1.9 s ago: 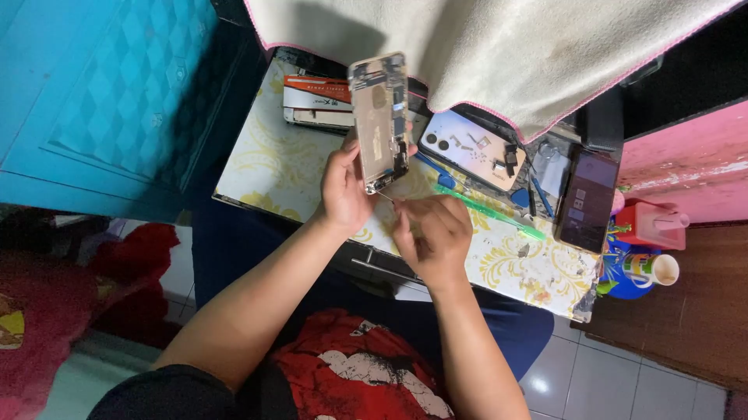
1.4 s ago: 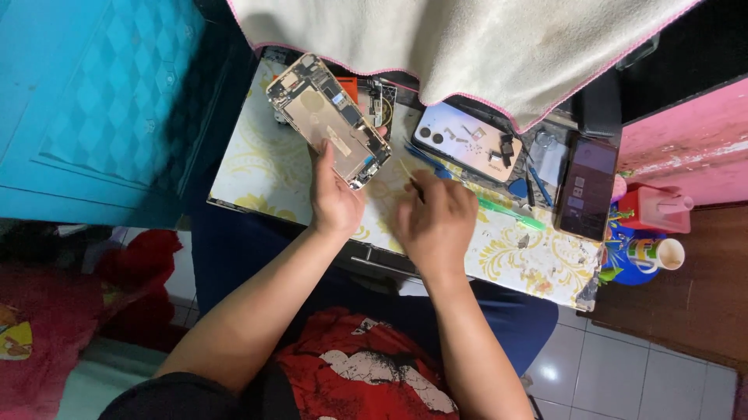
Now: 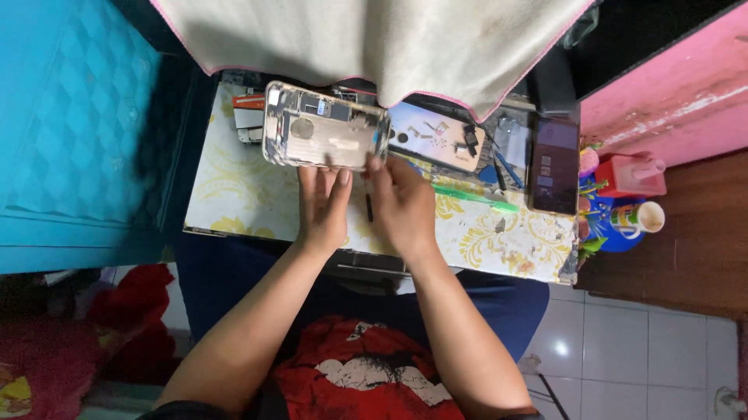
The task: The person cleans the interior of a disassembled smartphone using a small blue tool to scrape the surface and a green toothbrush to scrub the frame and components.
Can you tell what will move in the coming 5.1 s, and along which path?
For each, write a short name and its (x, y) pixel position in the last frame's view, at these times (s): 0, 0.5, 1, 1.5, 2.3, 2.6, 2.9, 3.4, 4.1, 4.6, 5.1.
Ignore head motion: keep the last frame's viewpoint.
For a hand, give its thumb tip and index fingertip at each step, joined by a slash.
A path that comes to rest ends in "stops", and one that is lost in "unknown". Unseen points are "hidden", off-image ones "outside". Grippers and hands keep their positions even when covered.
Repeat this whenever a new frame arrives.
open smartphone chassis: (326, 128) (346, 197) (340, 195) (333, 195) stops
thin precision screwdriver: (369, 203) hidden hidden hidden (410, 157) stops
blue pry tool: hidden hidden (389, 152) (372, 171) (351, 174) (348, 175) (348, 174) (345, 173) (346, 168) stops
left hand: (355, 170)/(323, 121) (332, 152)/(361, 129) (317, 162)/(335, 127) (318, 170)/(331, 137) (338, 168)/(339, 136) (336, 170)/(336, 135) (335, 171)/(335, 136) (334, 168)/(337, 135) (333, 164)/(335, 134) stops
right hand: (375, 165)/(366, 178) (390, 132)/(388, 132) (403, 155)/(409, 157) (390, 178)/(379, 172) (354, 178)/(360, 181) (352, 183)/(355, 185) (351, 180)/(354, 186) (345, 181)/(345, 189) (344, 174)/(349, 189) (341, 178)/(340, 186) (352, 171)/(347, 180)

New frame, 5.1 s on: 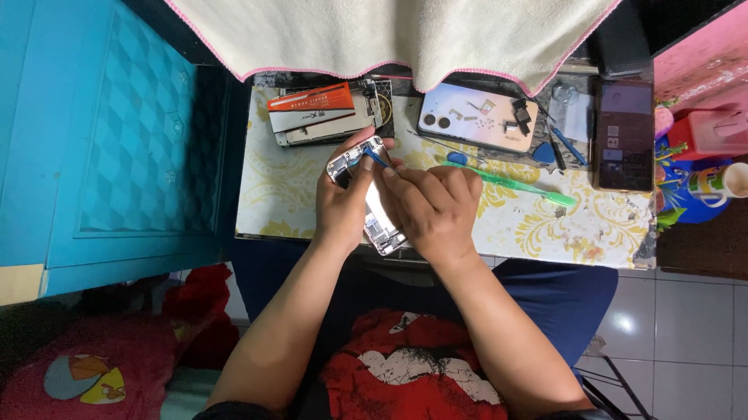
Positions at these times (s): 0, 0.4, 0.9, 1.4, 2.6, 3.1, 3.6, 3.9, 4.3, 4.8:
left hand: (370, 159)/(372, 129) (368, 157)/(371, 129) (365, 155)/(367, 129) (365, 153)/(365, 126) (353, 155)/(352, 127) (359, 159)/(356, 130) (363, 159)/(360, 128) (361, 160)/(362, 129) stops
right hand: (394, 171)/(389, 180) (387, 173)/(384, 183) (380, 167)/(383, 179) (383, 168)/(384, 175) (367, 159)/(375, 159) (371, 166)/(378, 168) (374, 164)/(374, 168) (371, 165)/(376, 164) (383, 163)/(379, 165) (380, 158)/(375, 160)

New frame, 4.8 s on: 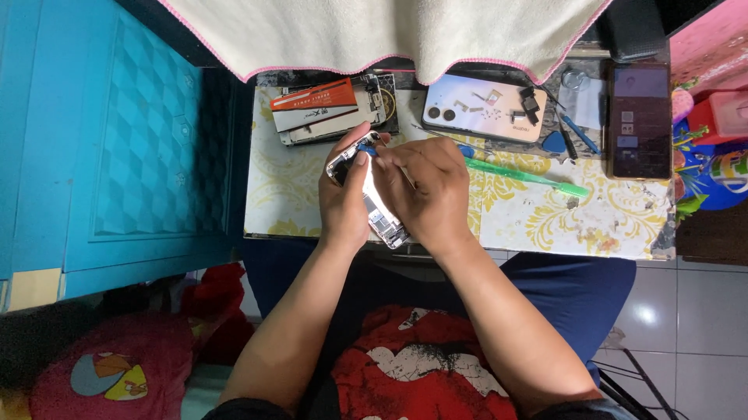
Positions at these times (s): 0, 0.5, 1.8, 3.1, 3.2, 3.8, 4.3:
blue pry tool: (387, 162) (386, 160) (390, 162) (388, 154) (388, 154) (426, 159) hidden
left hand: (369, 155)/(369, 124) (368, 154)/(370, 124) (363, 156)/(367, 126) (370, 151)/(370, 123) (369, 152)/(369, 124) (369, 162)/(368, 126) (366, 172)/(368, 120)
right hand: (382, 154)/(378, 156) (379, 160)/(379, 165) (381, 157)/(385, 155) (382, 146)/(386, 152) (383, 146)/(387, 155) (422, 158)/(418, 154) (370, 145)/(372, 145)

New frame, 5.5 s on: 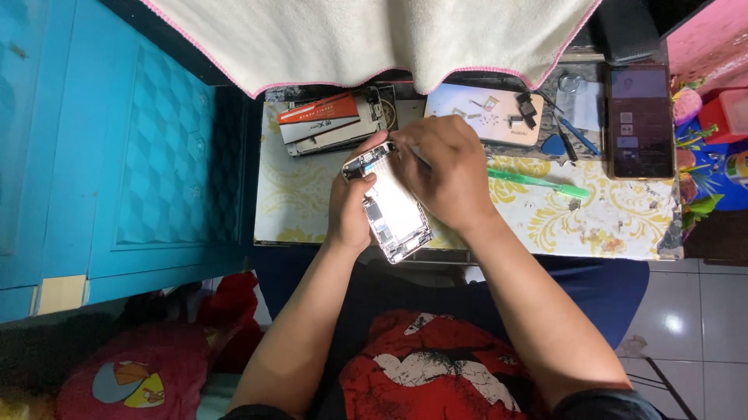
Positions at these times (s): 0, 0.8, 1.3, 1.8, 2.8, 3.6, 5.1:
blue pry tool: (422, 161) (418, 161) (434, 172) (421, 162) (407, 166) stops
left hand: (377, 178)/(382, 133) (378, 174)/(380, 131) (374, 168)/(377, 130) (368, 155)/(375, 131) (390, 187)/(382, 131) (400, 194)/(378, 128) (404, 191)/(384, 126)
right hand: (402, 144)/(395, 137) (387, 167)/(383, 157) (416, 148)/(425, 150) (412, 157)/(418, 149) (393, 161)/(404, 166) stops

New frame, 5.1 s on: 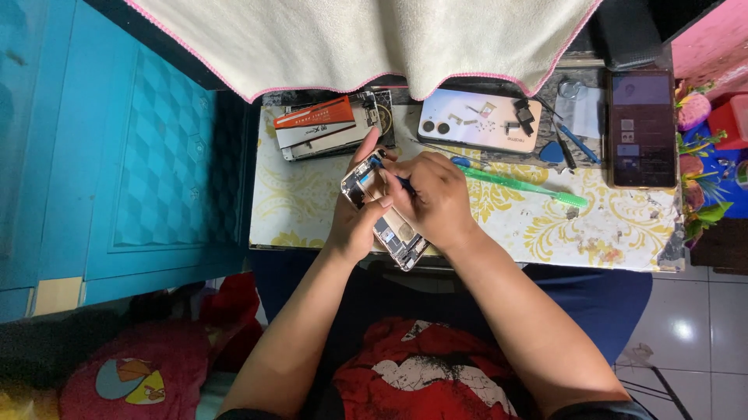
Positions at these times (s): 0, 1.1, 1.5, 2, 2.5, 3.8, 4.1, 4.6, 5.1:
blue pry tool: (400, 178) (409, 169) (402, 172) (398, 173) (400, 174) (414, 165) (402, 176) stops
left hand: (394, 198)/(376, 133) (389, 204)/(392, 139) (369, 191)/(381, 145) (363, 186)/(377, 139) (366, 180)/(379, 140) (365, 160)/(361, 155) (362, 163)/(358, 162) stops
right hand: (384, 169)/(397, 179) (396, 165)/(393, 161) (395, 169)/(387, 166) (392, 171)/(380, 166) (391, 167)/(385, 163) (400, 162)/(402, 155) (386, 169)/(394, 173) (380, 175)/(389, 180) (385, 165)/(394, 173)

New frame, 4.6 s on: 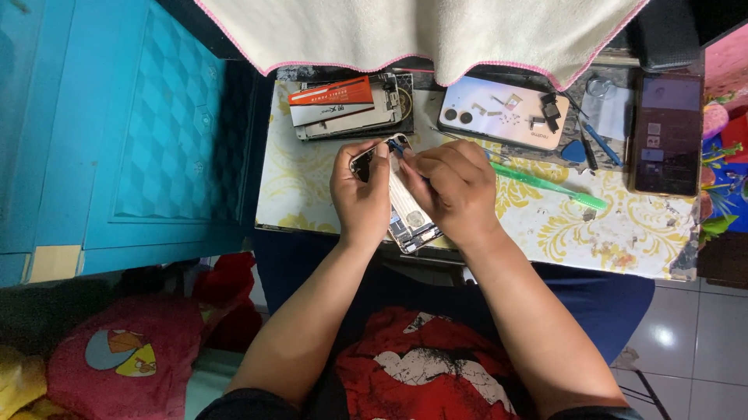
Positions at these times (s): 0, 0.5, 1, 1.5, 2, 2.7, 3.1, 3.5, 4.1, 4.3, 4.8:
open smartphone chassis: (397, 194) (400, 194) (401, 193) (402, 194) (402, 193) (408, 192) (416, 197) (419, 198) (416, 197) (413, 199) (411, 202)
blue pry tool: (416, 165) (421, 162) (426, 160) (445, 135) (423, 135) (490, 109) (533, 96) (519, 86) (444, 161) (437, 159) (427, 164)
small dark phone component: (399, 142) (399, 142) (399, 142) (399, 142) (399, 145) (460, 128) (503, 115) (492, 108) hidden hidden hidden
left hand: (381, 148)/(378, 147) (383, 150)/(379, 146) (385, 149)/(381, 145) (387, 146)/(384, 143) (389, 144)/(385, 142) (375, 145)/(385, 132) (387, 148)/(399, 132) (386, 149)/(398, 131) (379, 149)/(395, 125) (375, 158)/(400, 129) (365, 155)/(395, 125)
right hand: (403, 162)/(412, 168) (409, 152)/(417, 161) (414, 148)/(415, 154) (444, 145)/(420, 141) (403, 148)/(405, 144) (464, 127)/(467, 127) (515, 114)/(514, 112) (504, 105)/(505, 104) (446, 162)/(441, 155) (440, 157)/(435, 157) (435, 167)/(425, 165)

